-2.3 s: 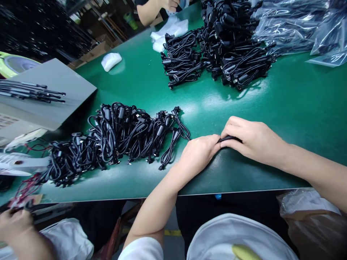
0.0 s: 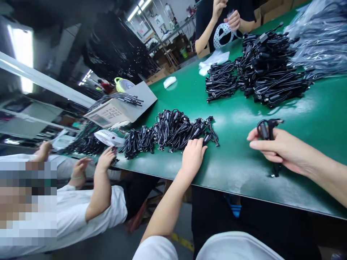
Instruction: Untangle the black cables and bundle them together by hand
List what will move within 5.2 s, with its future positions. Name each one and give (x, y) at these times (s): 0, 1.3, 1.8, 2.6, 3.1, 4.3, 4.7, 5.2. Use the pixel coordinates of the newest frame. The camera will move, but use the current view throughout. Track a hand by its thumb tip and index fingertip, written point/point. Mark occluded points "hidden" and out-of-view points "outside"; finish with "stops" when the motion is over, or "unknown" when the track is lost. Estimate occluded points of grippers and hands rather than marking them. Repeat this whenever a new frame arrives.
bunch of black cables: (270, 143) (259, 151) (258, 154) (263, 150) (263, 151) (291, 125) (292, 127) (293, 131)
coiled black cable: hidden (241, 147) (241, 142) (248, 149) (252, 152) (274, 130) (275, 131) hidden
left hand: (207, 146)/(205, 140) (236, 131)/(235, 131) (245, 137)/(235, 139) (239, 134)/(240, 128) (241, 136)/(241, 127) (257, 154)/(262, 156) (259, 155)/(261, 159) (250, 148)/(254, 149)
right hand: (249, 145)/(253, 143) (239, 146)/(236, 151) (239, 154)/(244, 162) (241, 152)/(241, 151) (243, 143)/(248, 148) (271, 121)/(267, 126) (268, 124)/(268, 129) (268, 133)/(268, 130)

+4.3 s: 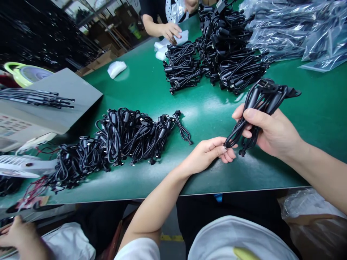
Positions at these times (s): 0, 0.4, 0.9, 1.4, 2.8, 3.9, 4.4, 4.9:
bunch of black cables: (260, 112) (262, 114) (263, 119) (246, 120) (233, 144) (238, 137) (238, 137) (234, 140)
coiled black cable: (183, 129) (183, 129) (183, 129) (195, 123) (213, 146) (219, 137) (220, 137) (215, 139)
left hand: (231, 148)/(236, 148) (232, 149)/(235, 152) (223, 142)/(227, 141) (189, 133)/(190, 118) (207, 129)/(207, 119) (206, 133)/(202, 122) (208, 133)/(206, 127) (207, 132)/(202, 125)
right hand: (241, 110)/(238, 116) (240, 117)/(239, 121) (239, 126)/(238, 121) (225, 125)/(222, 126) (213, 152)/(216, 155) (218, 137)/(220, 142) (219, 135)/(219, 139) (216, 141)/(228, 146)

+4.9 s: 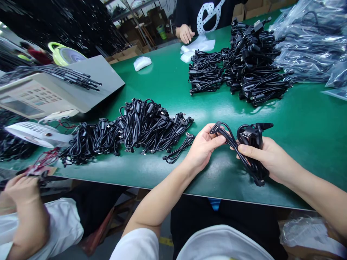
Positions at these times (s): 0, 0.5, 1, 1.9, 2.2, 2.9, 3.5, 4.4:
bunch of black cables: (253, 149) (253, 148) (265, 133) (278, 133) (268, 141) (258, 146) (259, 145) (258, 148)
coiled black cable: (234, 144) (238, 149) (256, 130) (270, 131) (263, 141) hidden hidden hidden
coiled black cable: (179, 149) (179, 149) (179, 149) (179, 149) (179, 149) (219, 151) (232, 137) (232, 141)
left hand: (228, 137)/(222, 129) (228, 138)/(225, 128) (249, 163)/(246, 159) (245, 156)/(249, 156) (247, 165)/(251, 165) (222, 147)/(217, 140) (227, 131)/(220, 123) (230, 137)/(221, 124)
right hand: (235, 147)/(244, 155) (234, 149)/(239, 152) (248, 132)/(252, 132) (264, 124)/(256, 123) (251, 143)/(246, 134) (237, 153)/(237, 147) (239, 147)/(242, 144) (236, 153)/(240, 150)

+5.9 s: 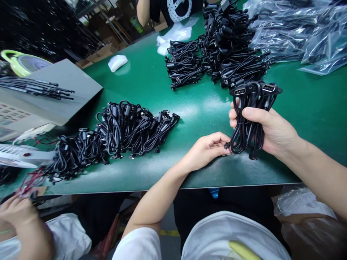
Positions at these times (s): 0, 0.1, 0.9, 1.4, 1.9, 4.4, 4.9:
bunch of black cables: (250, 119) (250, 119) (251, 116) (246, 117) (236, 123) (200, 182) (214, 137)
coiled black cable: (239, 123) (240, 122) (241, 118) (231, 117) hidden hidden hidden
left hand: (233, 152)/(231, 148) (233, 151)/(232, 148) (226, 139)/(228, 135) (221, 133)/(224, 132) (213, 126)/(218, 126) (163, 204)/(175, 196) (205, 160)/(201, 157)
right hand: (239, 110)/(235, 104) (238, 107)/(235, 104) (244, 100)/(241, 100) (242, 102)/(238, 104) unknown

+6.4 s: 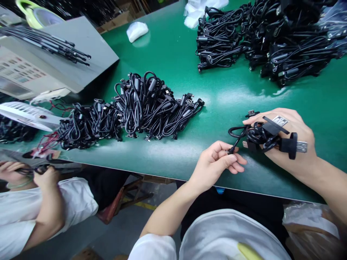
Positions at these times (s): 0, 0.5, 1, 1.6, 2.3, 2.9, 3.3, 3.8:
bunch of black cables: (263, 136) (259, 136) (285, 148) (304, 116) (318, 125) (316, 125) (316, 128) (318, 127)
left hand: (239, 156)/(235, 152) (236, 156)/(234, 153) (213, 138)/(215, 133) (250, 145)/(249, 140) (240, 143)/(244, 150) (241, 144)/(244, 150) (241, 147)/(243, 153) (242, 150)/(243, 156)

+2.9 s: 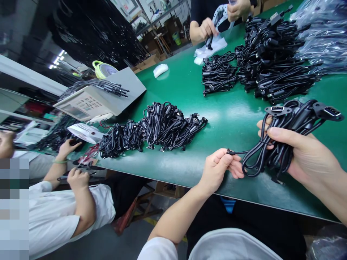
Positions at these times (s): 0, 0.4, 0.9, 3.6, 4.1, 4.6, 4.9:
bunch of black cables: (282, 137) (282, 139) (282, 138) hidden hidden (248, 148) (250, 154)

